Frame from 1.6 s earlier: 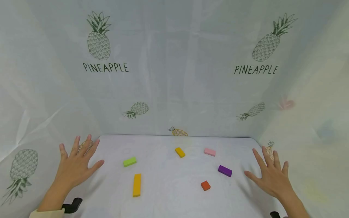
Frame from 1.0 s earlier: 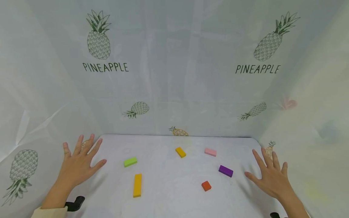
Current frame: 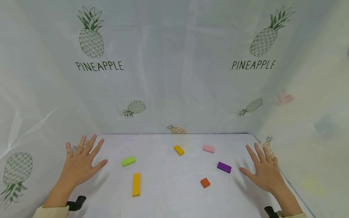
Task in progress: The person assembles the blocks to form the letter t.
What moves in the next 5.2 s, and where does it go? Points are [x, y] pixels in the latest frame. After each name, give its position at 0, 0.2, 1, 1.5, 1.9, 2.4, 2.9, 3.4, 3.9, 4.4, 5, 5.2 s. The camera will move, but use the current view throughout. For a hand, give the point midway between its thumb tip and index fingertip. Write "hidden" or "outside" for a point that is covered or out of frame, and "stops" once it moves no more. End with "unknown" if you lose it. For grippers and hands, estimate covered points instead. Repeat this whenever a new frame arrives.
left hand: [103, 152] [104, 152] [112, 152] [116, 153] [119, 153] [122, 155] [125, 159] [127, 161] [129, 163] stops
right hand: [246, 159] [246, 159] [239, 156] [237, 155] [235, 156] [231, 158] [229, 160] [226, 161] [225, 161] [225, 163] stops

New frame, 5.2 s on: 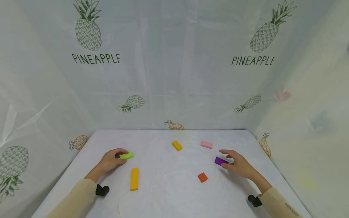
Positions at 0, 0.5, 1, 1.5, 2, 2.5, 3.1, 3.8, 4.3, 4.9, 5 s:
lime green block: [127, 156] [127, 156] [127, 156] [127, 156] [127, 156] [127, 155] [132, 153] [146, 153] [157, 155] [167, 159] [168, 159]
left hand: [126, 159] [126, 159] [126, 159] [126, 160] [126, 160] [126, 159] [132, 156] [146, 157] [157, 158] [168, 162] [169, 163]

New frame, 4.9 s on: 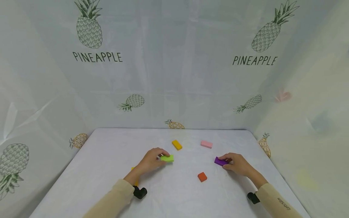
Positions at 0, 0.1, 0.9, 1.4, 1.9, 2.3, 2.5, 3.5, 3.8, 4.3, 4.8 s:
lime green block: [167, 158] [169, 159] [174, 161] stops
purple block: [221, 162] [221, 162] [221, 161] [221, 162] [221, 162] [221, 162] [221, 162] [221, 161] [218, 161] [213, 159] [207, 159]
left hand: [168, 162] [169, 162] [175, 165] stops

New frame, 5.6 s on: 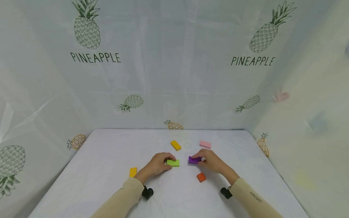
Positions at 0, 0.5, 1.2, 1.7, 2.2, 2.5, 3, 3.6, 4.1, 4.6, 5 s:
purple block: [195, 160] [191, 162] [188, 163] stops
right hand: [196, 163] [192, 164] [188, 165] stops

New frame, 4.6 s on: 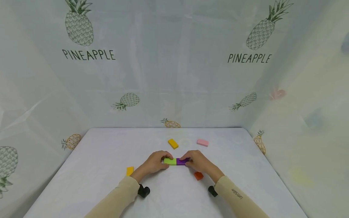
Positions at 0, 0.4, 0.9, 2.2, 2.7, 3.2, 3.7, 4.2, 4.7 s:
short yellow block: [173, 144] [173, 144] [173, 144] [173, 143] [174, 144] [174, 144] [173, 145] [174, 148] [175, 151]
left hand: [172, 165] [172, 165] [170, 151] [175, 148] [176, 148] [176, 147] [175, 148] [175, 151] [177, 154]

